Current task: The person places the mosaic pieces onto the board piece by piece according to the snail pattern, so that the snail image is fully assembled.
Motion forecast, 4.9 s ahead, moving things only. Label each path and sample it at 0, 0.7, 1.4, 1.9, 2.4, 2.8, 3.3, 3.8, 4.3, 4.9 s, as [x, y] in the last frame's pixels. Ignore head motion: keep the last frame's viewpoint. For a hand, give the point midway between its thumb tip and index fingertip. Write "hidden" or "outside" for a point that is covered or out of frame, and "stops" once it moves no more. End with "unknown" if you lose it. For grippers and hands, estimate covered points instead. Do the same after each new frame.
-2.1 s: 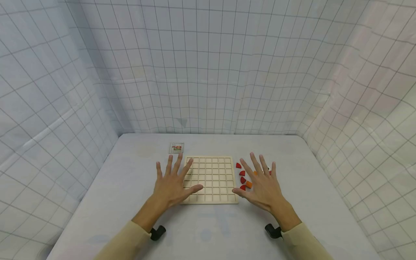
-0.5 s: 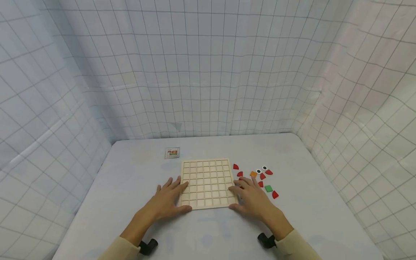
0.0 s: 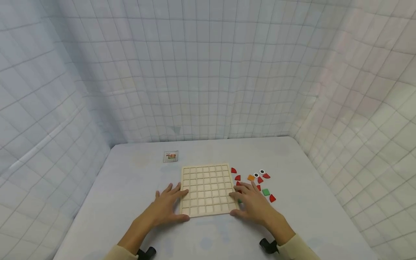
white eye tile with black dot: [256, 175] [256, 175] [255, 175] [250, 171] [233, 169] [217, 170] [200, 174] [196, 175] stops
right hand: [224, 203] [249, 175] [247, 177] [241, 173] [226, 169] [210, 172] [193, 175] [189, 177] stops

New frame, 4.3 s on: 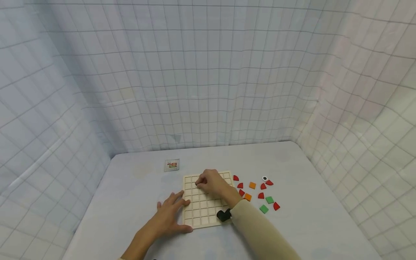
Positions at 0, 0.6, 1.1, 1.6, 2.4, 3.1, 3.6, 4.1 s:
right hand: [190, 185] [188, 185] [187, 185] [193, 183] [227, 180] [251, 177] [257, 178] [256, 179]

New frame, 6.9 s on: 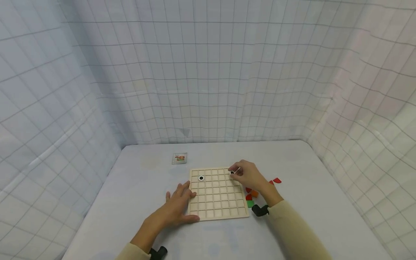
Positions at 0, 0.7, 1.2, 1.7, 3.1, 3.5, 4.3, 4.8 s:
white eye tile with black dot: [233, 173] [222, 175] [215, 177] [211, 177] [207, 177] stops
right hand: [224, 174] [214, 177] [207, 178] [204, 179] [201, 177] [201, 178] [207, 179] [221, 176]

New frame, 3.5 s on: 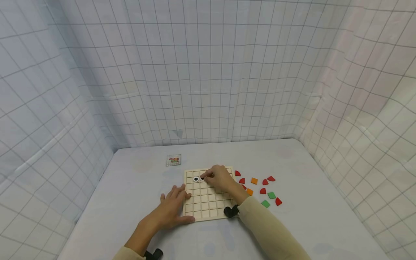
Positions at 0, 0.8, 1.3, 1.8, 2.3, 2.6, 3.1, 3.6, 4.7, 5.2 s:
red quarter-circle tile: [238, 173] [238, 173] [238, 173] [238, 173] [237, 172] [237, 172] [238, 173] [238, 171] [220, 174] [208, 179]
right hand: [196, 178] [202, 180] [216, 176] [231, 172] [228, 174] [228, 174] [229, 175] [230, 173] [214, 173] [202, 178]

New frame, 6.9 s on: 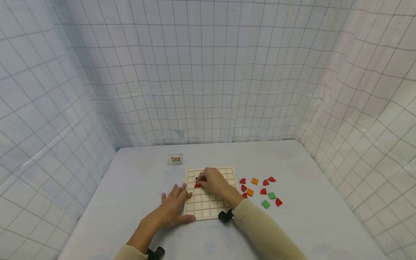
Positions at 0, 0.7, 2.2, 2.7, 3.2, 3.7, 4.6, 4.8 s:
right hand: [190, 183] [193, 187] [227, 186] [234, 187] [235, 188] [235, 188] [234, 183] [233, 180]

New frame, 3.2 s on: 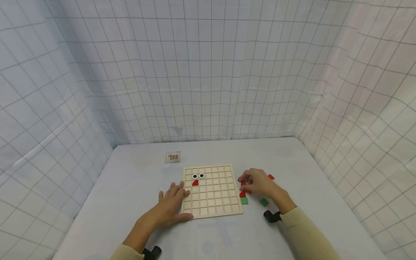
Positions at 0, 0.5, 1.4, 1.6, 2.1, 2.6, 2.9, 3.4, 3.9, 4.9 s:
red quarter-circle tile: [243, 184] [243, 184] hidden hidden [237, 176] [227, 176] [220, 178] [210, 180] [203, 182] [201, 183]
right hand: [233, 186] [233, 186] [232, 181] [232, 178] [227, 175] [218, 176] [212, 177] [202, 178] [195, 180] [194, 182]

